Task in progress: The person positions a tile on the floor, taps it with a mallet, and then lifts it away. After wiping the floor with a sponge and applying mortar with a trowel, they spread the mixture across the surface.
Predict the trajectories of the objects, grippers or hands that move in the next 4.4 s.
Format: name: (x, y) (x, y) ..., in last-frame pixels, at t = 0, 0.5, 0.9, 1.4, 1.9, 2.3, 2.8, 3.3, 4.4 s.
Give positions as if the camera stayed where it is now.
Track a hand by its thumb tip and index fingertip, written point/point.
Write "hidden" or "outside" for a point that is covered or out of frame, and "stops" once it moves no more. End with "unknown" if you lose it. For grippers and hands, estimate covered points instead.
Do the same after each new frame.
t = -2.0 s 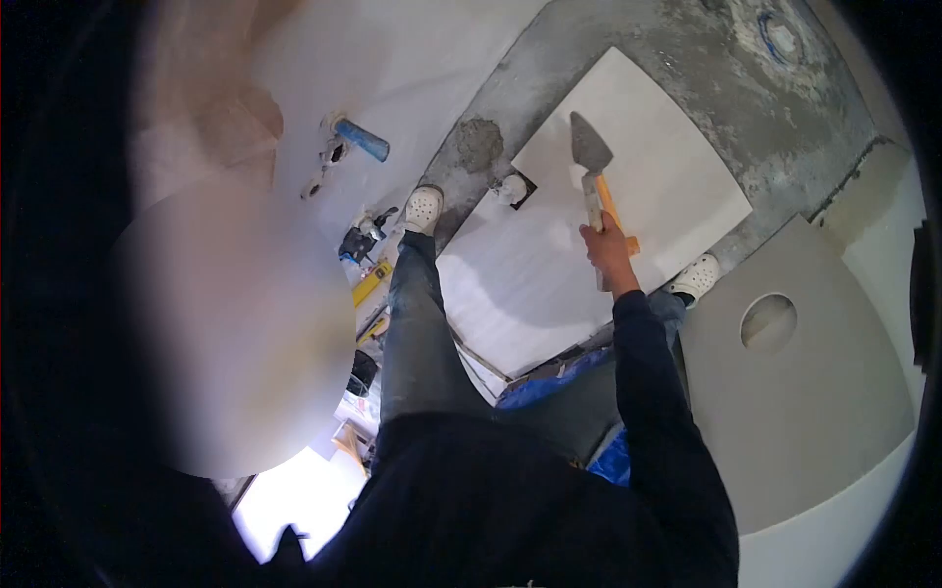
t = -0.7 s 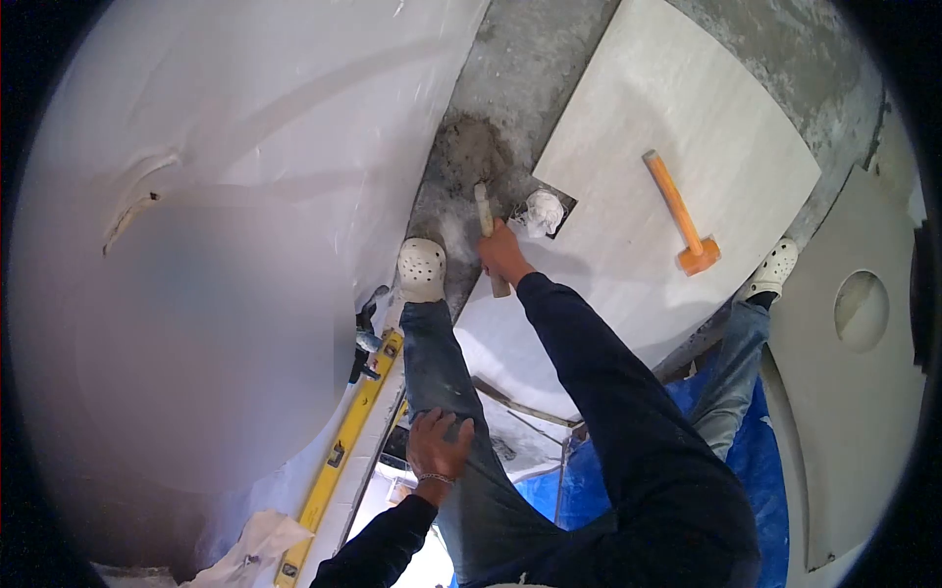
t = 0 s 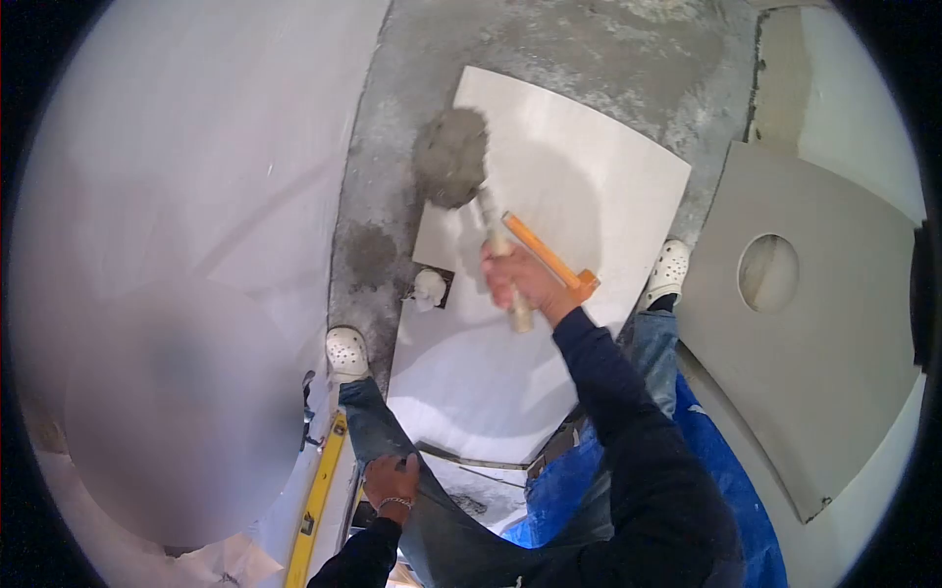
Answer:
trowel with pale wooden handle: (490, 215) (676, 59) (632, 122) (383, 217) (417, 237) (556, 372) (763, 438) outside (146, 524)
left hand: (413, 459)/(399, 460) (422, 455)/(406, 459) (418, 456)/(404, 460) (408, 464)/(399, 465) (402, 461)/(391, 463) (389, 451)/(365, 435) (353, 535)/(344, 513) outside outside
right hand: (487, 264)/(488, 257) (666, 91)/(676, 86) (619, 161)/(620, 162) (393, 254)/(397, 250) (420, 287)/(424, 283) (549, 442)/(551, 428) (750, 463)/(743, 460) outside/(676, 586) (180, 563)/(160, 539)

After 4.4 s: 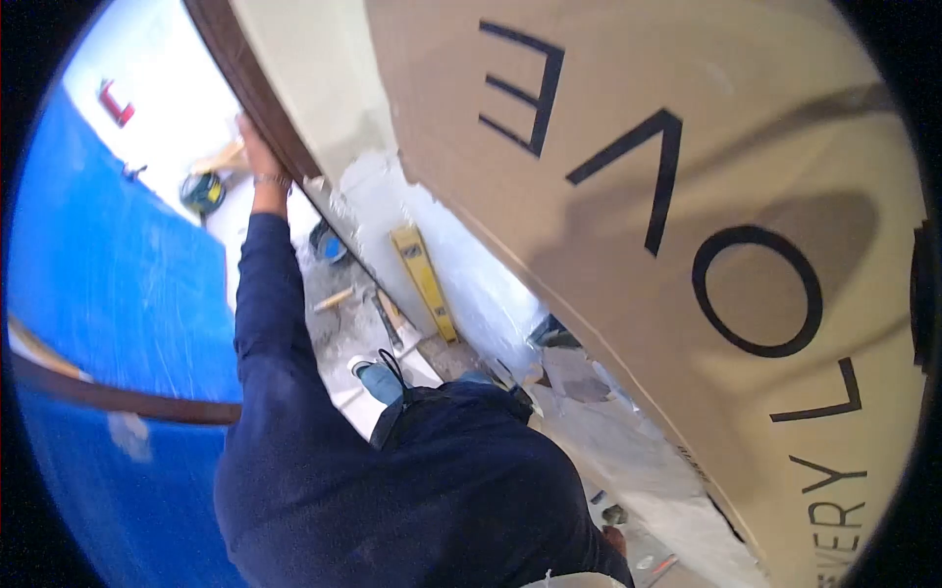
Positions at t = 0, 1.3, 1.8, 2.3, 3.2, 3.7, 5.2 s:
trowel with pale wooden handle: (611, 522) (318, 380) (222, 309) (236, 299) (275, 317) (276, 307) (281, 301)
trowel with yellow wooden handle: (327, 304) (327, 304) (327, 304) (327, 304) (320, 309) (276, 286) (274, 279)
left hand: (236, 120)/(268, 104) (236, 162)/(262, 159) (231, 221)/(235, 222) (194, 223)/(200, 221) (330, 305)/(338, 309) (266, 280)/(268, 275) (269, 261)/(264, 267)
right hand: (602, 532)/(607, 530) (300, 380)/(303, 386) (213, 304)/(216, 308) (228, 295)/(231, 299) (264, 307)/(264, 310) (267, 309)/(262, 305) (275, 300)/(266, 307)

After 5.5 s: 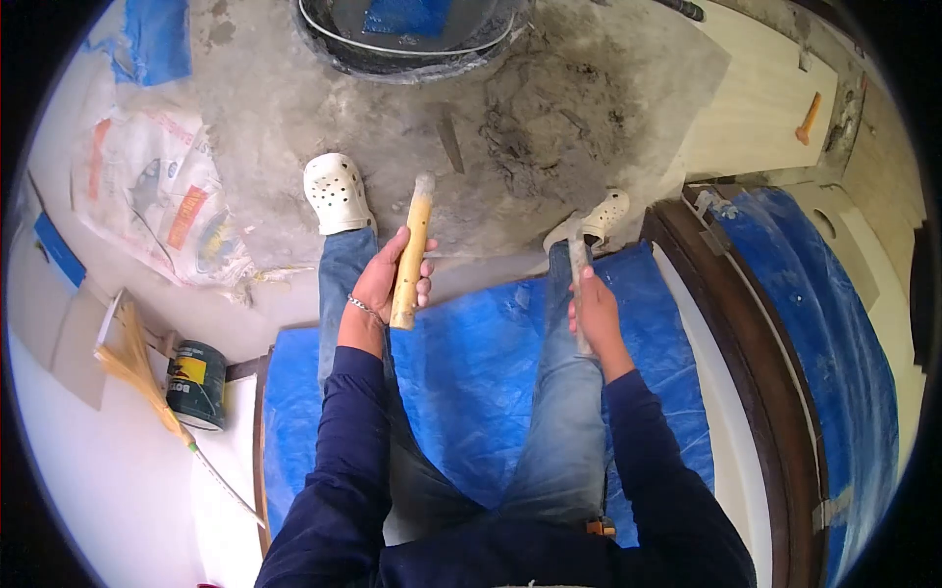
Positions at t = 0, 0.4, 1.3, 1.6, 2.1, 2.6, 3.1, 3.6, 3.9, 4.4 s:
trowel with pale wooden handle: (577, 247) (491, 166) (609, 186) (614, 190) (639, 221) (643, 199) (657, 243) (597, 224) (661, 209) (597, 210)
trowel with yellow wooden handle: (422, 200) (420, 197) (523, 198) (550, 217) (546, 180) (577, 211) (514, 194) (511, 199) (522, 199) (522, 187)
left hand: (409, 229)/(436, 247) (389, 223)/(417, 246) (485, 247)/(468, 214) (516, 251)/(512, 221) (520, 222)/(505, 190) (549, 248)/(542, 213) (484, 244)/(493, 210) (473, 249)/(488, 217) (492, 245)/(493, 221) (500, 228)/(498, 203)
right hand: (586, 270)/(570, 292) (505, 200)/(512, 216) (619, 199)/(603, 239) (615, 205)/(598, 242) (626, 256)/(615, 271) (631, 225)/(643, 216) (644, 276)/(645, 274) (621, 247)/(627, 251) (653, 231)/(631, 250) (599, 234)/(593, 261)

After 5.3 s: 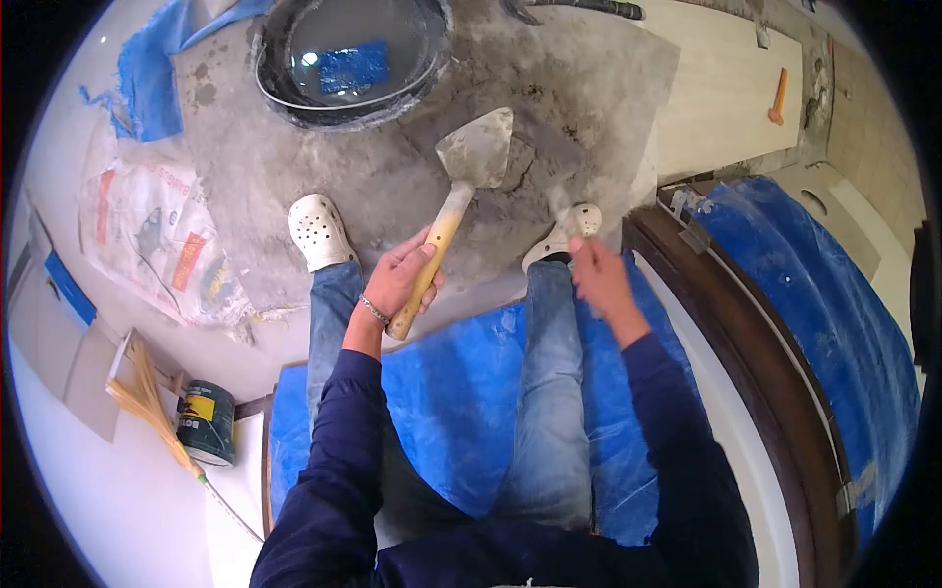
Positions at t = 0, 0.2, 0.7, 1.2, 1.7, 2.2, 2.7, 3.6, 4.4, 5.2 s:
trowel with pale wooden handle: (561, 206) (507, 225) (523, 200) (398, 201) (310, 275) hidden hidden hidden hidden hidden
trowel with yellow wooden handle: (455, 207) (457, 205) (386, 208) (339, 212) (267, 281) hidden hidden hidden hidden hidden
left hand: (435, 249)/(443, 230) (436, 242)/(443, 223) (396, 235)/(394, 241) (353, 241)/(365, 238) (334, 345)/(313, 302) (194, 474)/(203, 452) unknown
right hand: (571, 243)/(575, 251) (524, 251)/(536, 263) (523, 223)/(519, 249) (423, 223)/(426, 241) (453, 346)/(484, 321) unknown

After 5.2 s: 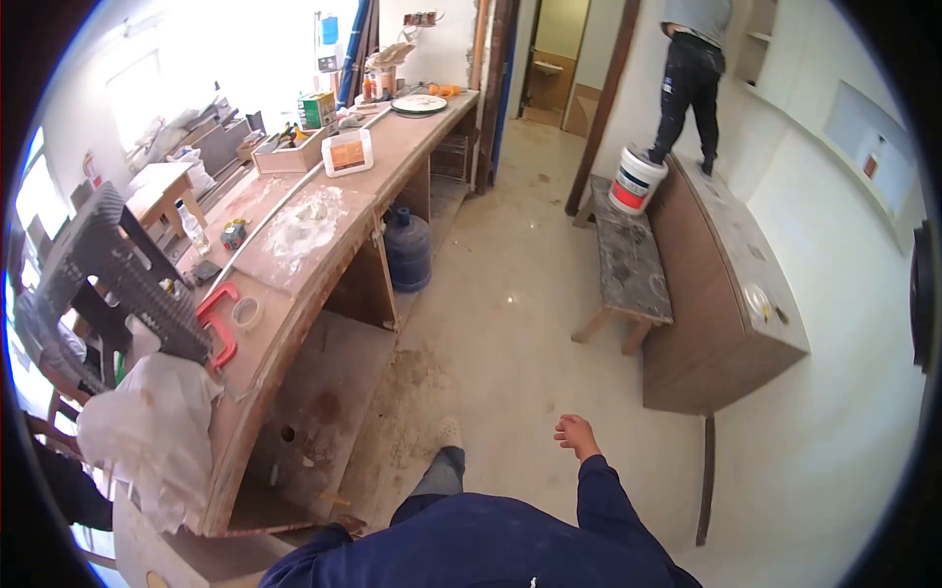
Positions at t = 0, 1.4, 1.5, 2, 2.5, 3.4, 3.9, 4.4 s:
small trowel with orange handle: (368, 88) (409, 79) (409, 80) (460, 78) (538, 84) (623, 478) outside hidden
left hand: (369, 521)/(368, 525) (404, 91)/(395, 90) (403, 89)/(393, 91) (406, 64)/(403, 63) (518, 105)/(520, 105) (590, 484)/(594, 483) outside outside
right hand: (562, 425)/(558, 423) (542, 235)/(539, 237) (535, 247)/(534, 251) (542, 243)/(540, 249) (502, 325)/(506, 328) (381, 394)/(377, 394) (389, 530)/(385, 528) outside

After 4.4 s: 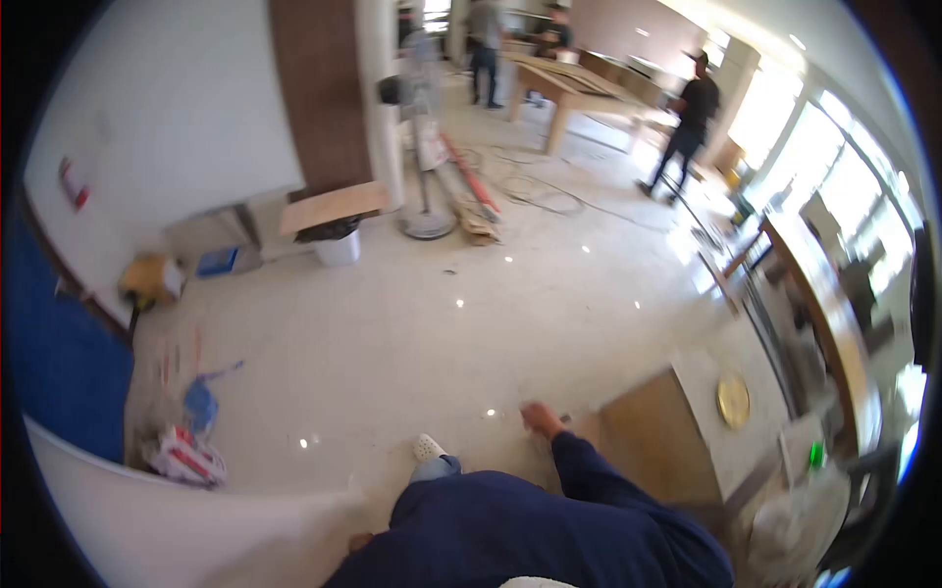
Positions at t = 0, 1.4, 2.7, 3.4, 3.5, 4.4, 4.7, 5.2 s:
trowel with pale wooden handle: hidden hidden (142, 451) (142, 451) (142, 451) (145, 453) (139, 451) (118, 444)
trowel with yellow wooden handle: hidden (142, 431) (142, 431) (142, 431) (142, 431) (142, 431) (145, 435) (124, 441)
small trowel with orange handle: hidden (232, 375) (137, 368) (127, 384) (124, 388) (169, 428) stops
left hand: (375, 531)/(370, 536) (218, 372)/(224, 378) (134, 358)/(138, 365) (124, 378)/(130, 378) (122, 380)/(127, 381) (164, 408)/(167, 411) (142, 436)/(146, 432) (123, 433)/(127, 431)
right hand: (522, 422)/(522, 417) (255, 240)/(257, 243) (132, 273)/(132, 273) (82, 372)/(85, 372) (83, 377)/(85, 377) (141, 450)/(143, 456) (136, 445)/(137, 446) (113, 439)/(116, 442)

